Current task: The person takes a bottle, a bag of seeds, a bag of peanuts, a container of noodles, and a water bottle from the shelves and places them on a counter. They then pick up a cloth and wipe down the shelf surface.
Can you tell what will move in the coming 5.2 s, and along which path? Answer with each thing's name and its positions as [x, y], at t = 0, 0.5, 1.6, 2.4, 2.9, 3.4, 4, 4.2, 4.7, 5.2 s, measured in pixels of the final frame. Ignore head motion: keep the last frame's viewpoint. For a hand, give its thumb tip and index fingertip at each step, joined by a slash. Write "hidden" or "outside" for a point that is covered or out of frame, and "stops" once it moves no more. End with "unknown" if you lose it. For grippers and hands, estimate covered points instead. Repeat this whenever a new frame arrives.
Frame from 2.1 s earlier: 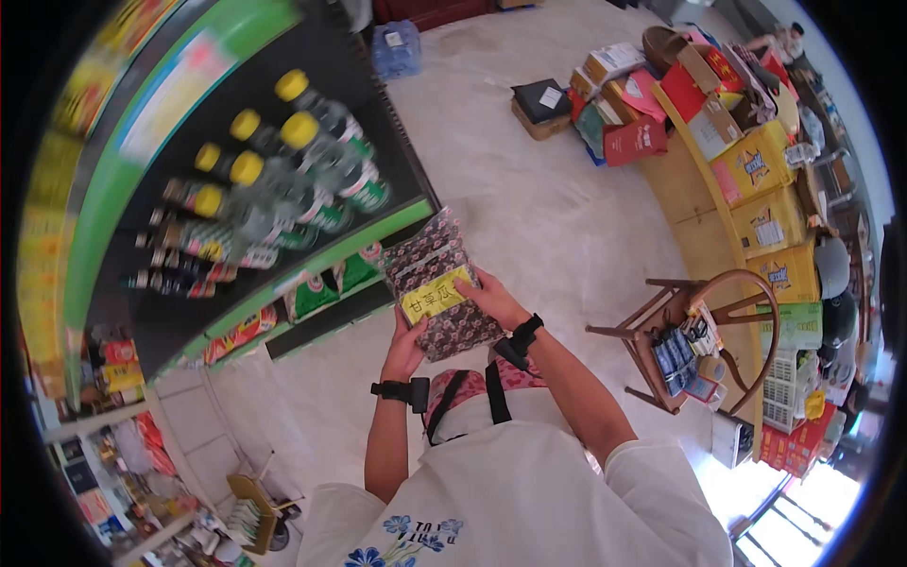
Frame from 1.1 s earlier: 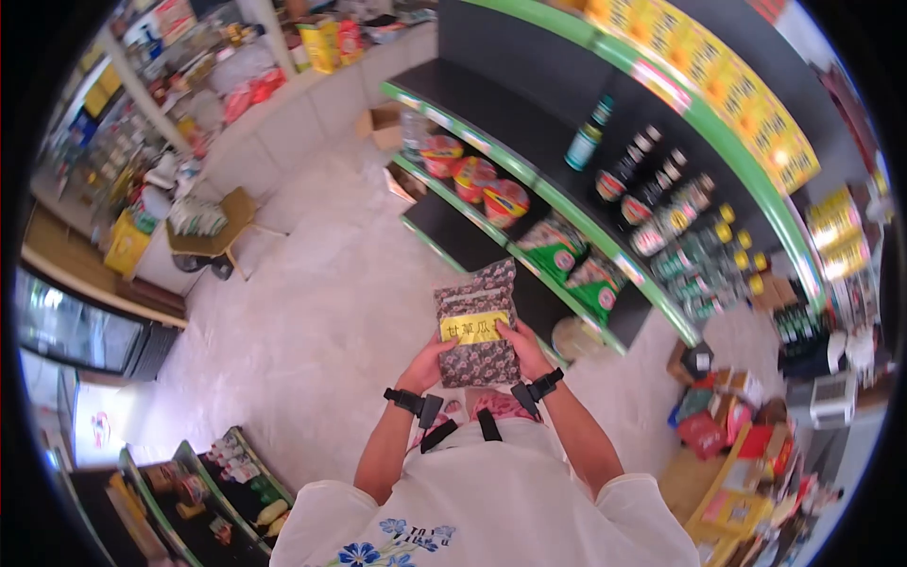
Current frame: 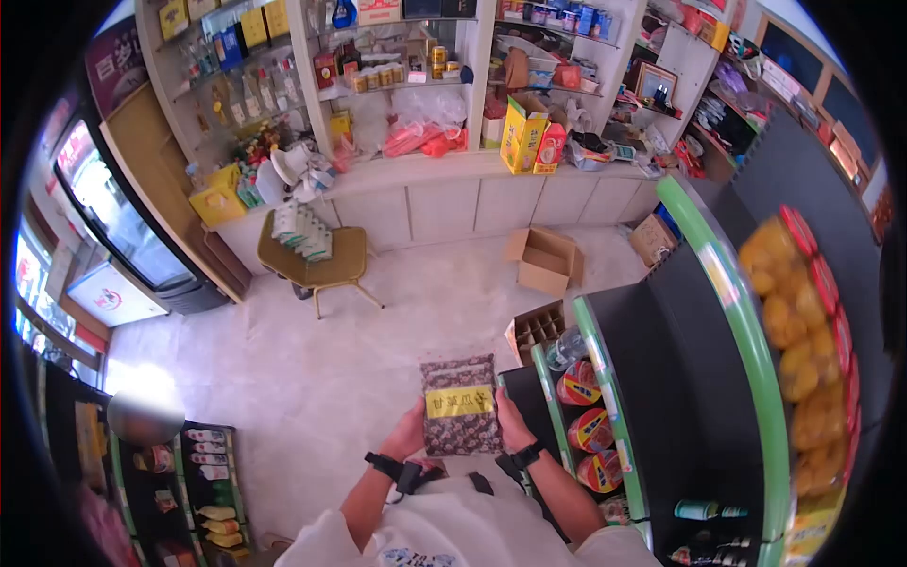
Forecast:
bag of seeds with yellow label: [459, 403] [452, 292] [470, 169] [474, 173] [474, 175] [476, 163] stops
right hand: [501, 387]/[476, 395] [488, 271]/[468, 280] [491, 151]/[479, 160] [490, 157]/[485, 165] [490, 155]/[489, 164] [492, 153]/[497, 152] [489, 191]/[495, 198] [458, 218]/[461, 229] [395, 259]/[393, 266] [355, 298]/[359, 302]

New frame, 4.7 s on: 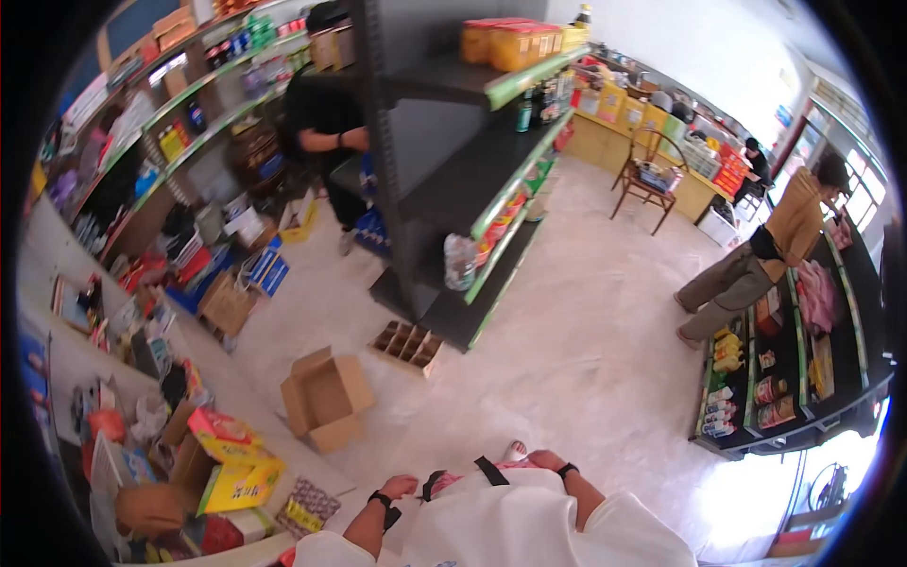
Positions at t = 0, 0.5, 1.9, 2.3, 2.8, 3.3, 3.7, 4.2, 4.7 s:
left hand: [416, 484]/[418, 484] [494, 409]/[492, 408] [575, 220]/[572, 226] [561, 175]/[556, 182] [528, 163]/[519, 167] [519, 165]/[517, 170] [522, 163]/[521, 168] [523, 163]/[522, 169] [529, 157]/[528, 162]
right hand: [526, 460]/[525, 460] [587, 438]/[580, 439] [629, 248]/[625, 252] [596, 196]/[592, 200] [560, 161]/[558, 157] [543, 150]/[536, 156] [542, 152]/[533, 159] [542, 154]/[534, 157] [547, 150]/[540, 153]

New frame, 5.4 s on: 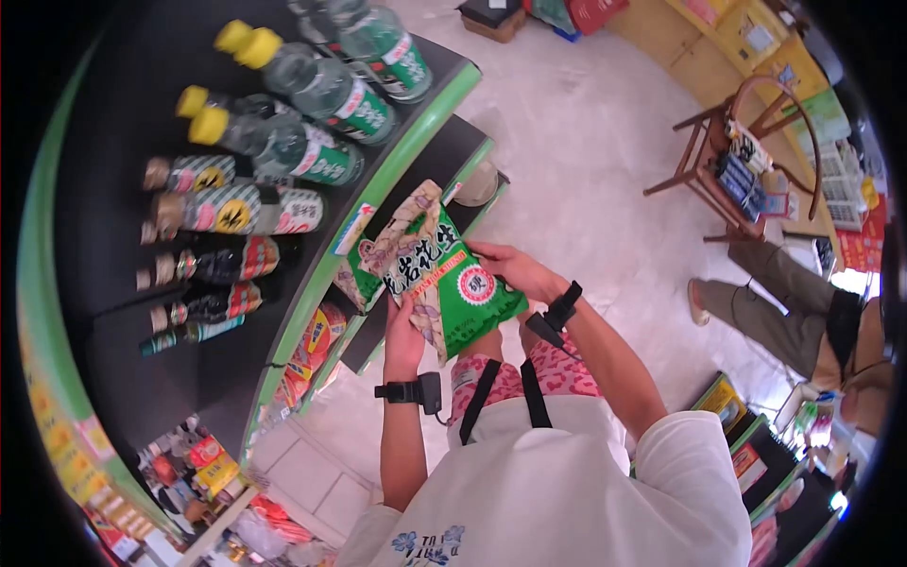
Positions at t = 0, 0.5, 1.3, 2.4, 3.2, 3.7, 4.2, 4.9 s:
green bag of peanuts: [442, 272] [409, 343] [364, 408] [303, 481] [264, 479] [242, 468] [244, 451] [241, 438]
left hand: [401, 297]/[409, 284] [364, 379]/[380, 358] [365, 452]/[360, 427] [315, 512]/[309, 494] [269, 501]/[269, 490] [247, 486]/[249, 479] [245, 466]/[254, 461] [241, 451]/[252, 451]
right hand: [478, 267]/[462, 252] [437, 347]/[419, 326] [346, 406]/[340, 398] [286, 495]/[285, 481] [252, 487]/[251, 476] [231, 474]/[232, 465] [234, 460]/[233, 452] [232, 446]/[234, 440]

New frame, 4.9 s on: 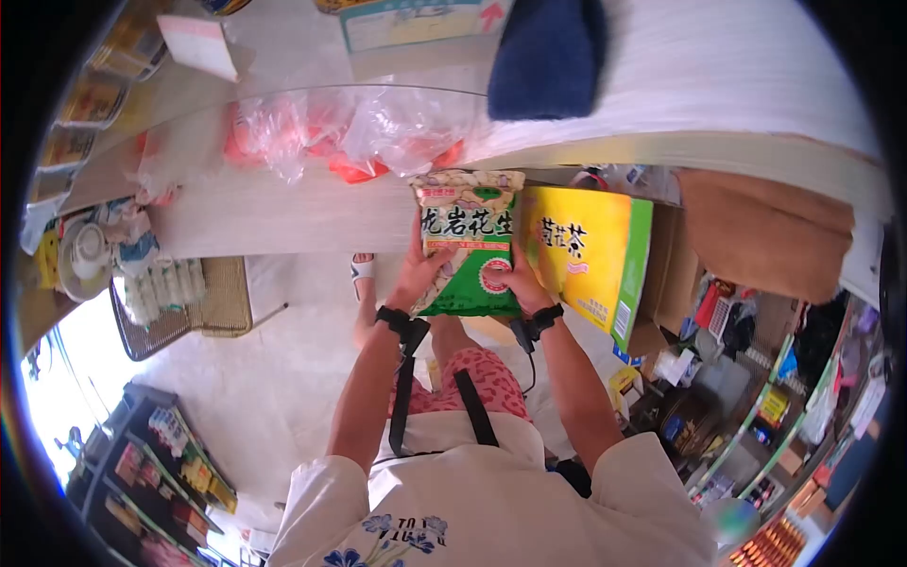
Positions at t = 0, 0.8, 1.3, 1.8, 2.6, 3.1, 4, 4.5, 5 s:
green bag of peanuts: [469, 244] [471, 238] [472, 237] [402, 239] [368, 232] [379, 259] stops
left hand: [454, 248]/[424, 210] [448, 229]/[418, 212] [447, 224]/[427, 209] [377, 229]/[377, 219] [345, 237]/[323, 214] [263, 293]/[269, 278] [335, 431]/[339, 418] [359, 472]/[359, 461] [337, 459]/[337, 448]
right hand: [484, 272]/[489, 239] [502, 227]/[499, 221] [502, 226]/[497, 222] [425, 231]/[428, 222] [387, 272]/[415, 242] [395, 413]/[397, 401] [282, 474]/[282, 463] [270, 479]/[272, 472] [275, 495]/[276, 487]

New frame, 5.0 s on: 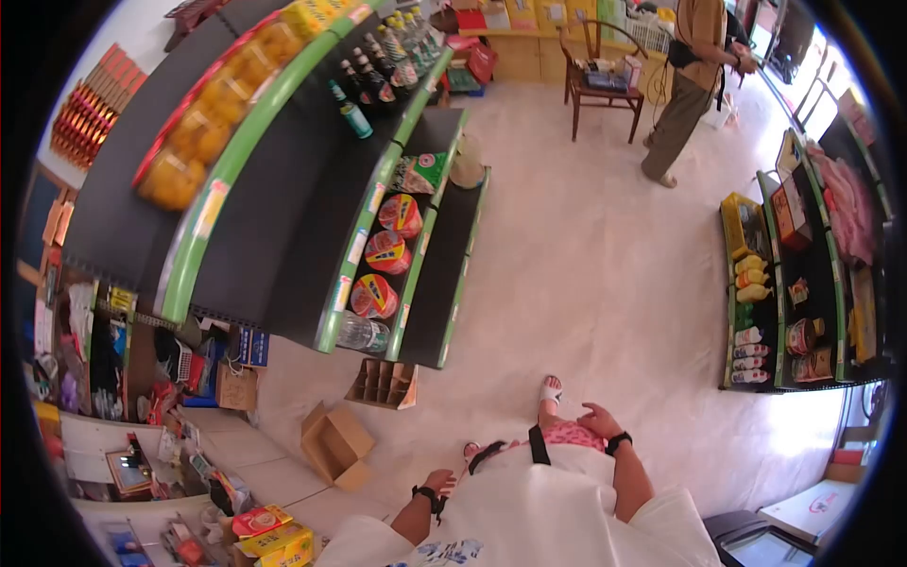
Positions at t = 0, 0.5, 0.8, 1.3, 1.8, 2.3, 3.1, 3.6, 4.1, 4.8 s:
green bag of peanuts: [421, 173] [421, 173] [421, 173] [421, 173] [421, 173] [421, 173] [421, 173] [405, 194] [411, 194] [421, 189]
left hand: [452, 468]/[452, 470] [477, 405]/[476, 406] [449, 383]/[451, 383] [497, 214]/[498, 216] [545, 255]/[543, 261] [546, 250]/[545, 253] [425, 197]/[412, 204] [401, 203]/[393, 217] [405, 205]/[402, 214] [426, 199]/[422, 207]
right hand: [576, 419]/[581, 407] [667, 235]/[668, 216] [746, 163]/[725, 122] [716, 13]/outside outside [503, 25]/[490, 34] [420, 163]/[412, 165] [402, 173]/[402, 183] [407, 181]/[405, 187] [428, 175]/[423, 178]

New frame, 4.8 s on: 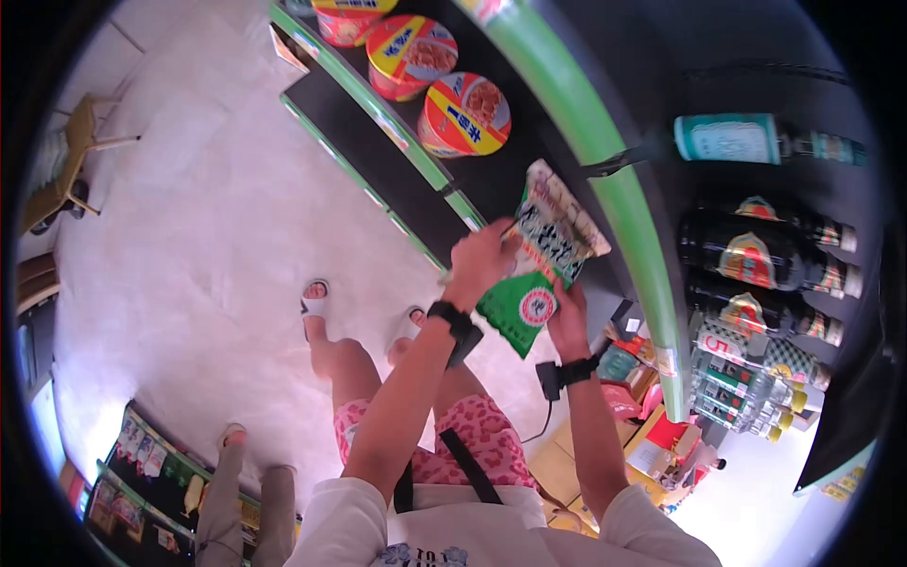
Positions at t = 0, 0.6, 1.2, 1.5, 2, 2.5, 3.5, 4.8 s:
green bag of peanuts: [541, 259] [399, 379] [126, 381] [72, 310] hidden hidden hidden hidden
left hand: [517, 250]/[509, 232] [335, 407]/[338, 363] [104, 432]/[95, 371] [61, 369]/[61, 319] unknown
right hand: [558, 288]/[559, 274] [442, 398]/[439, 359] [142, 381]/[130, 325] [67, 297]/[68, 255] unknown

